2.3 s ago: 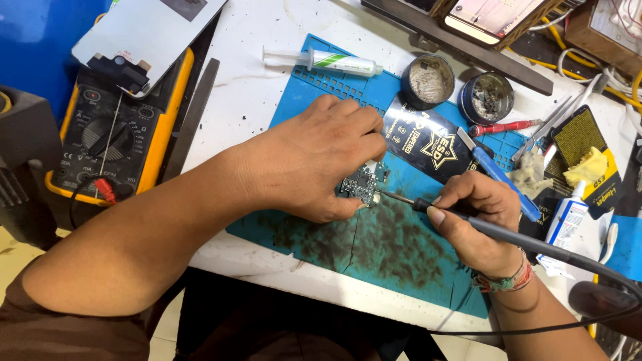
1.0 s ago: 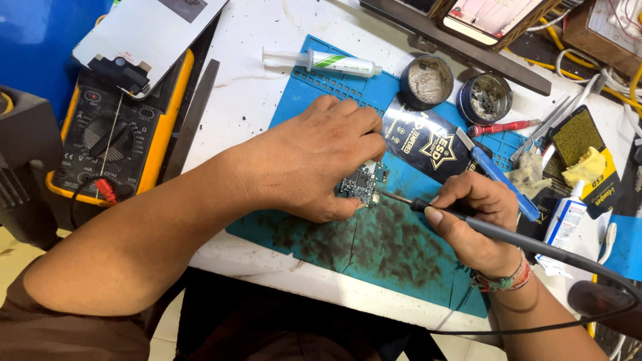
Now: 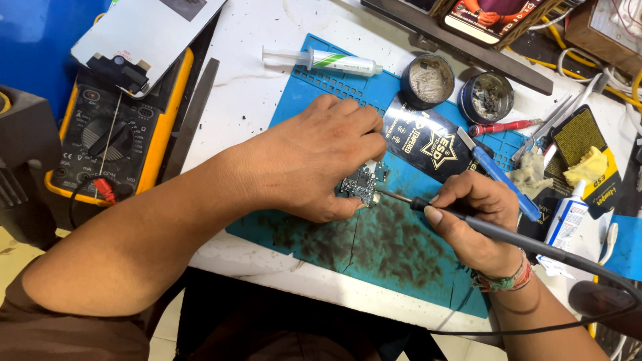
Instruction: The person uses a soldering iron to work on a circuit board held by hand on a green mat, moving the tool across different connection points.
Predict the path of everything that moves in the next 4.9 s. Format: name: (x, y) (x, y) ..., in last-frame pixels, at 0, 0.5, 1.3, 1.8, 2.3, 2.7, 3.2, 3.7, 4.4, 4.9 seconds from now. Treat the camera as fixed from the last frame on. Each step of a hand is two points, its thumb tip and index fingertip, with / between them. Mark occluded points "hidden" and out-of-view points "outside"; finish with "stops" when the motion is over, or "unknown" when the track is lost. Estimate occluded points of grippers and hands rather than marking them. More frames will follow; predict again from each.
small green circuit board: (361, 183) (361, 183) (362, 184) (363, 177) (367, 176) (364, 177) (363, 178) (374, 179) stops
black soldering iron: (485, 229) (483, 227) (498, 230) (489, 225) (476, 231) (474, 238) stops
left hand: (351, 206)/(364, 160) (351, 205)/(365, 160) (350, 211)/(354, 161) (343, 207)/(347, 150) (341, 205)/(371, 167) (341, 201)/(356, 157) (326, 194)/(342, 153) (344, 198)/(356, 159) (348, 199)/(357, 161) (348, 200)/(361, 162)
right hand: (432, 213)/(442, 211) (433, 210)/(441, 207) (448, 217)/(455, 211) (439, 213)/(445, 208) (425, 220)/(431, 209) (421, 224)/(430, 215) (421, 226)/(429, 217) stops

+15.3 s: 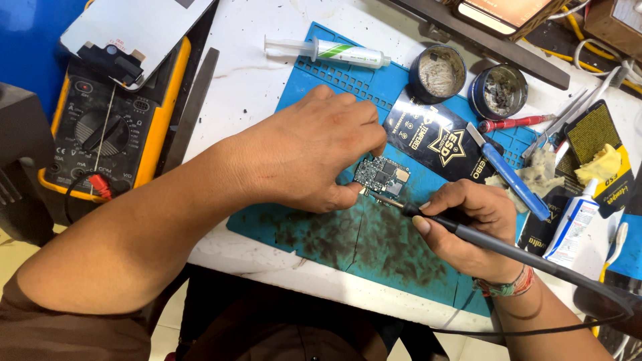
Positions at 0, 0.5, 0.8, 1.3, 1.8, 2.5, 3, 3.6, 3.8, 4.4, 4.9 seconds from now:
black soldering iron: (476, 237) (478, 236) (478, 235) (478, 237) (478, 237) (478, 236) (478, 238) (478, 238) (477, 237) (479, 239) (495, 231)
right hand: (421, 221)/(432, 216) (423, 219)/(432, 214) (423, 220)/(434, 215) (424, 219)/(433, 215) (423, 221)/(434, 214) (422, 221)/(433, 214) (423, 221)/(434, 216) (422, 220)/(431, 216) (422, 220)/(431, 216) (424, 222)/(433, 217) (440, 210)/(452, 203)

